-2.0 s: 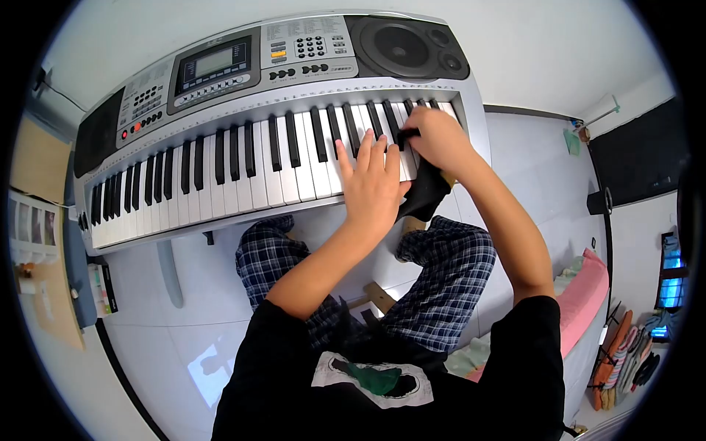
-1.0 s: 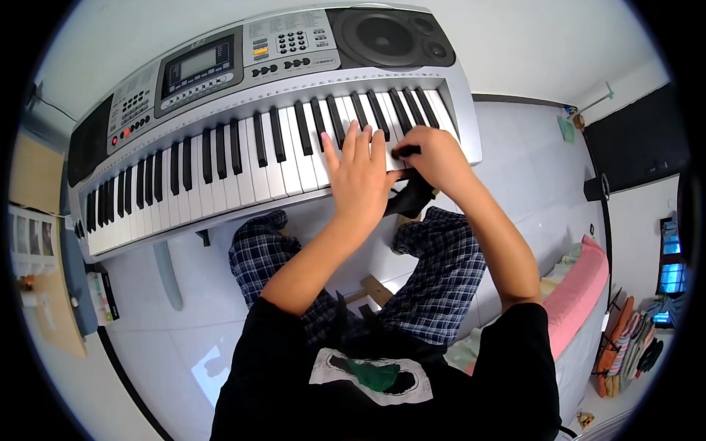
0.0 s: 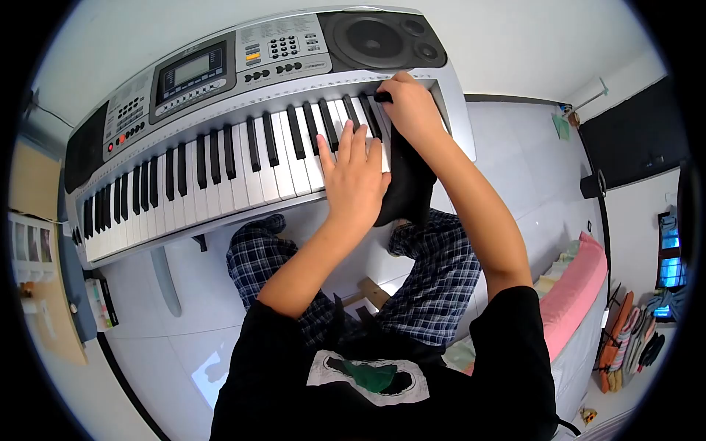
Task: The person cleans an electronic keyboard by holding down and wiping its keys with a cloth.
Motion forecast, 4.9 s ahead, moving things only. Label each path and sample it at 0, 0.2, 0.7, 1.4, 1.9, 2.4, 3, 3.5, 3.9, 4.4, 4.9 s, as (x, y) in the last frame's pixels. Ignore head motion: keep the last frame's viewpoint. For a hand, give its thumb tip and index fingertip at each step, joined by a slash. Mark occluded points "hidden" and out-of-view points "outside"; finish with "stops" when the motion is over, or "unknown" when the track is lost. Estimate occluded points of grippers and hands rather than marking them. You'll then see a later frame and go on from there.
black and yellow cleaning cloth: (408, 171) (403, 167) (405, 174) (408, 170) (406, 169) (407, 186) (415, 191) (431, 156) (433, 158) (430, 171) (425, 179)
right hand: (390, 103)/(383, 92) (384, 103)/(379, 92) (391, 120)/(389, 112) (397, 130)/(395, 123) (385, 96)/(384, 95) (402, 142)/(399, 134) (422, 154)/(420, 139) (403, 98)/(394, 89) (404, 109)/(393, 101) (412, 127)/(401, 119) (416, 143)/(405, 133)

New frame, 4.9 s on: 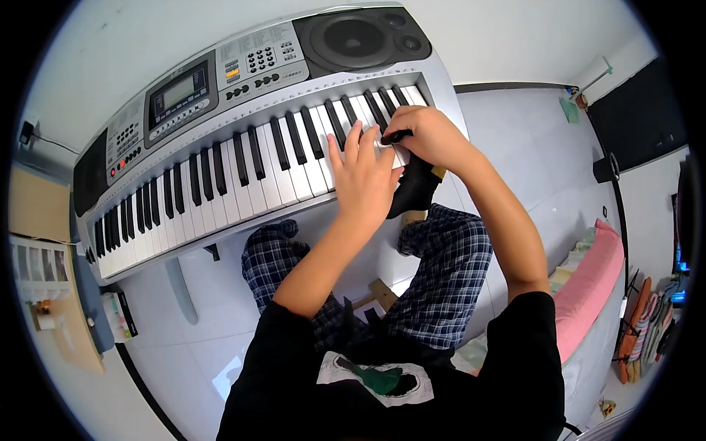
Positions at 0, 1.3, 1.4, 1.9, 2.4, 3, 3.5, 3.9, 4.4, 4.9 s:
black and yellow cleaning cloth: (416, 180) (414, 171) (412, 168) (414, 156) (412, 160) (411, 156) (412, 157) (411, 162) (413, 164) (412, 174)
right hand: (404, 143)/(390, 133) (384, 93)/(379, 91) (382, 94)/(379, 93) (394, 98)/(394, 85) (382, 97)/(379, 92) (383, 94)/(380, 82) (388, 113)/(388, 99) (382, 93)/(381, 81) (395, 123)/(388, 110) (396, 128)/(391, 116)

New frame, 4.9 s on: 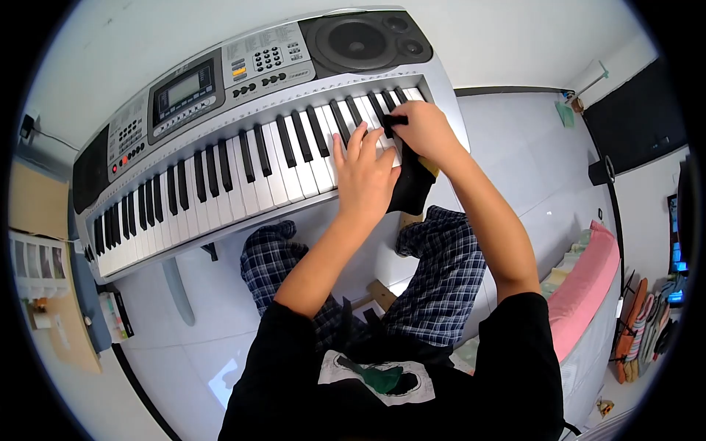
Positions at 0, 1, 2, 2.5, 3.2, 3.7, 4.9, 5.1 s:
black and yellow cleaning cloth: (414, 173) (431, 150) (430, 157) (428, 161) (426, 158) (426, 159) (425, 156) (422, 163)
left hand: (392, 171)/(393, 153) (406, 167)/(407, 149) unknown
right hand: (399, 129)/(394, 118) (398, 93)/(390, 81) (403, 110)/(392, 102) (406, 118)/(394, 109) (399, 94)/(397, 80) (409, 115)/(401, 104) (401, 96)/(399, 83) (397, 97)/(392, 86)

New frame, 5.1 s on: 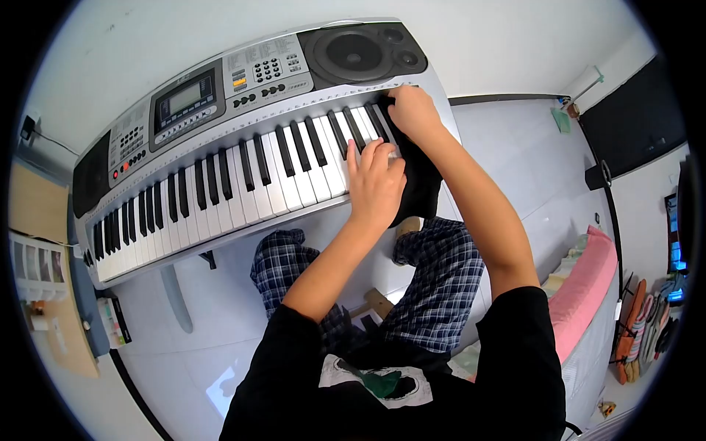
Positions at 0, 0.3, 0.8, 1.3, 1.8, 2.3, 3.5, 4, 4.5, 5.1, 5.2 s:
black and yellow cleaning cloth: (418, 172) (418, 175) (422, 170) (420, 197) (422, 198) (450, 216) (420, 210) (430, 227) (427, 208) (419, 220) (418, 218)
left hand: (398, 176)/(400, 167) (400, 175)/(400, 168) (402, 176)/(402, 166) (406, 175)/(402, 164) (406, 175)/(403, 165) (435, 207)/(427, 194) (415, 204)/(417, 198) (427, 213)/(424, 197) (413, 196)/(412, 193) (415, 204)/(420, 197) (414, 203)/(421, 194)
right hand: (393, 108)/(388, 96) (408, 133)/(404, 123) (401, 115)/(395, 104) (417, 156)/(410, 146) (422, 164)/(414, 154) (449, 187)/(459, 174) (427, 225)/(434, 211) (455, 207)/(456, 204) (448, 201)/(446, 191) (422, 220)/(429, 207) (418, 220)/(429, 204)

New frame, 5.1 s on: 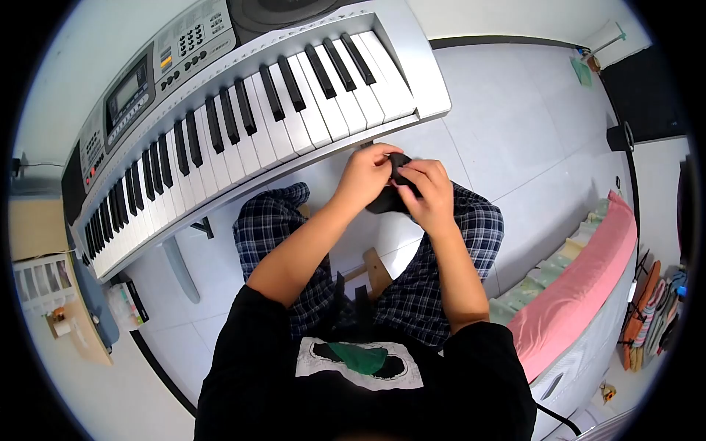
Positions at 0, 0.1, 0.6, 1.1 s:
black and yellow cleaning cloth: (395, 184) (392, 182) (437, 186) (417, 98)
left hand: (391, 164)/(399, 155) (388, 162)/(398, 151) (390, 141)/(387, 108) (386, 123)/(367, 88)
right hand: (398, 185)/(404, 170) (392, 185)/(403, 165) (449, 145)/(465, 131) (363, 25)/(351, 11)

